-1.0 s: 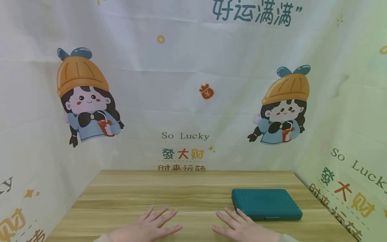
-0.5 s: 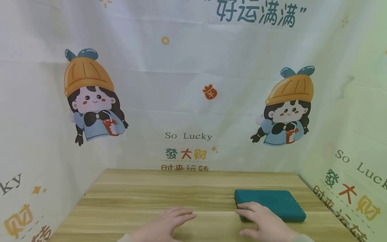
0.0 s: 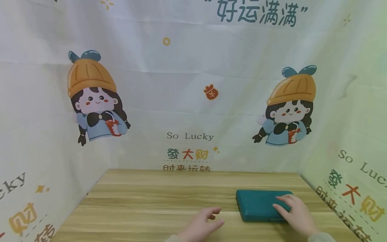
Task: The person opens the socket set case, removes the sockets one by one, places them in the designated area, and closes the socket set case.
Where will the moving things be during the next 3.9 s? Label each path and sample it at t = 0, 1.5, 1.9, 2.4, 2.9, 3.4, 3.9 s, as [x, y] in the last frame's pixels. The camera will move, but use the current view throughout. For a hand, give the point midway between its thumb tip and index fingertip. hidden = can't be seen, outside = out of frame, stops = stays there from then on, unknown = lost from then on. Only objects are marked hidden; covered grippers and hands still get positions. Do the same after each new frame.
teal socket set case: [268, 205] [256, 204] [244, 205] [223, 207] [206, 208] [200, 210] [196, 209]
left hand: [217, 208] [222, 199] [211, 199] [191, 201] [174, 204] [168, 205] [165, 205]
right hand: [263, 195] [271, 201] [260, 201] [241, 202] [226, 203] [221, 204] [218, 203]

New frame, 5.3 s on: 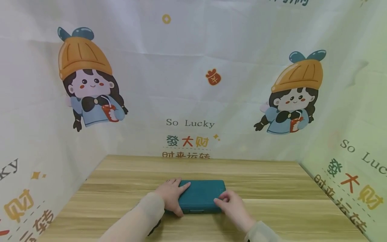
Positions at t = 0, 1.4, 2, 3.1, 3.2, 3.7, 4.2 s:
left hand: [184, 193] [184, 194] [185, 195] [184, 198] [184, 198] [183, 192] [176, 190]
right hand: [208, 195] [192, 205] [193, 207] [202, 196] [202, 196] [204, 194] [205, 187]

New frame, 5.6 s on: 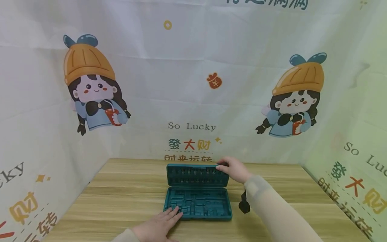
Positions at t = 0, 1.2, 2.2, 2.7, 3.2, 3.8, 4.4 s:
right hand: [210, 163] [216, 171] [216, 177] [211, 195] [210, 196] [210, 197] [209, 204]

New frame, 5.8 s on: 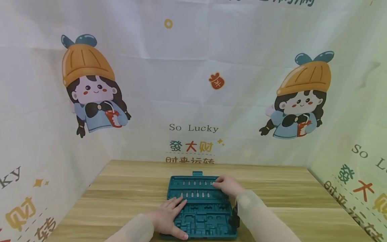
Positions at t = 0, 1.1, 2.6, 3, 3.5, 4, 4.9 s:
small silver bit socket: [211, 184] [209, 184] [213, 178] [222, 176] [234, 182] [236, 189] [235, 190]
right hand: [207, 180] [205, 179] [206, 175] [214, 173] [227, 178] [228, 185] [229, 184]

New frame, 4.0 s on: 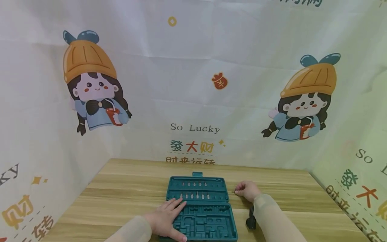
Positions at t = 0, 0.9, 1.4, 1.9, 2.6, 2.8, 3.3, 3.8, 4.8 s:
right hand: [229, 186] [230, 186] [214, 175] [200, 177] stops

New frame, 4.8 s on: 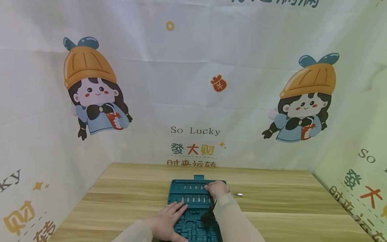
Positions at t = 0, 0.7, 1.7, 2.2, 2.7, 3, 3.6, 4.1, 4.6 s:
small silver bit socket: [206, 186] [210, 179] [236, 188] [239, 196] stops
right hand: [201, 182] [203, 176] [230, 186] [233, 192] [233, 192] [232, 191] [213, 174] [197, 177] [197, 181]

